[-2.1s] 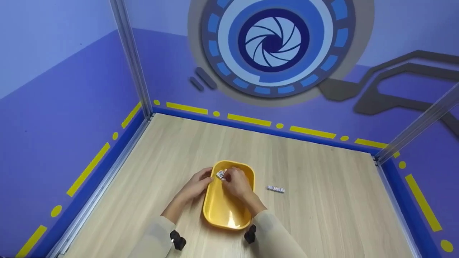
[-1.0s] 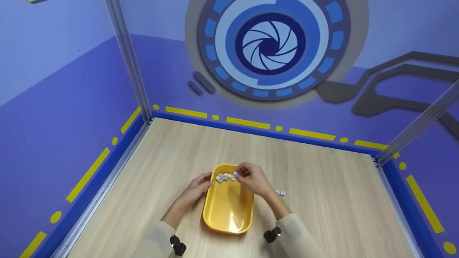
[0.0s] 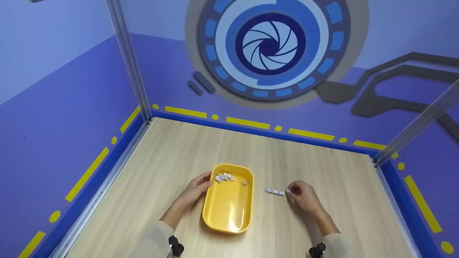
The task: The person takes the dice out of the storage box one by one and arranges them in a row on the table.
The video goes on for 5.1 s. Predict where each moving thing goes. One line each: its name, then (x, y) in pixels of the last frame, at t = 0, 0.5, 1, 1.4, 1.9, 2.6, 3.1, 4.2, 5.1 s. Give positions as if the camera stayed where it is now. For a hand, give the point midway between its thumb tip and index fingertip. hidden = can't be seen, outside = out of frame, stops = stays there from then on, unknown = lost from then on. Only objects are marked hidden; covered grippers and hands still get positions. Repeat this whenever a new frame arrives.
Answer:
right hand: (290, 193) (287, 196) (287, 196) (279, 180) (241, 174) (223, 181) (222, 183) (223, 182) (281, 183)

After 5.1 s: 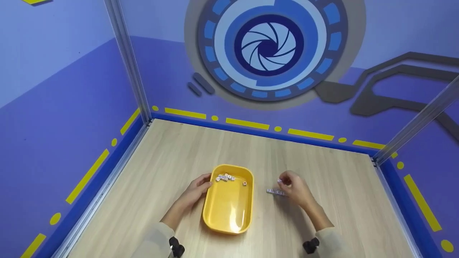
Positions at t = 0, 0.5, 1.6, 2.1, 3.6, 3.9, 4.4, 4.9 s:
small white die: (279, 181) (291, 193) (289, 195) hidden (289, 195) stops
right hand: (281, 183) (293, 195) (291, 196) (270, 182) (229, 182) stops

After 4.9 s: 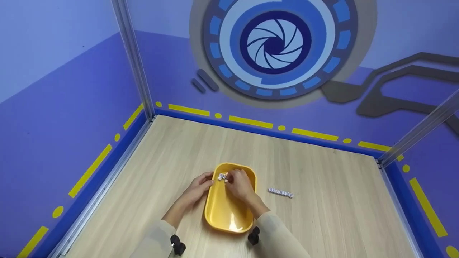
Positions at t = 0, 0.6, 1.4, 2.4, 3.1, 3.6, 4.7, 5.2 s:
small white die: hidden hidden (272, 175) (295, 196) stops
right hand: (230, 183) (226, 183) (273, 178) (297, 198) (296, 199) (296, 199) (250, 179) (228, 174)

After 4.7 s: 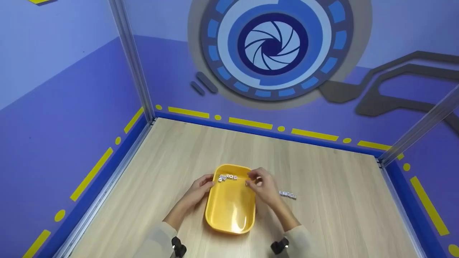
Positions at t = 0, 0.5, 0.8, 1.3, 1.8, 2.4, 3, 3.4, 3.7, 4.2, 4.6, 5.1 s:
small white die: hidden hidden hidden hidden (221, 184) (223, 184) (275, 180) (299, 190) (302, 197) stops
right hand: (250, 180) (228, 175) (225, 178) (223, 183) (223, 186) (227, 187) (276, 184) (300, 193) (304, 199) (300, 200) (300, 200) (284, 188)

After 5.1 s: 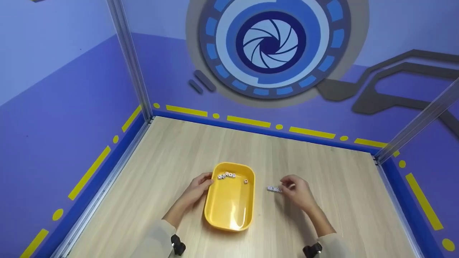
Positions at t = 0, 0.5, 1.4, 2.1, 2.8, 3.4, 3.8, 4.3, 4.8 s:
small white die: hidden hidden hidden (220, 181) (227, 177) (281, 174) (300, 187) (301, 196) (300, 195)
right hand: (283, 186) (240, 175) (222, 178) (223, 183) (231, 180) (283, 177) (302, 189) (303, 198) (301, 198)

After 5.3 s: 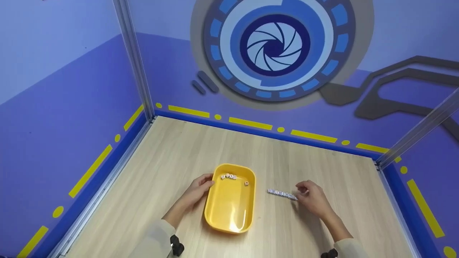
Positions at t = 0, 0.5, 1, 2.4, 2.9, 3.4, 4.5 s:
small white die: hidden hidden hidden (239, 177) (290, 182) (311, 196) (304, 200)
right hand: (297, 193) (255, 180) (229, 177) (239, 179) (290, 184) (312, 199) (305, 203)

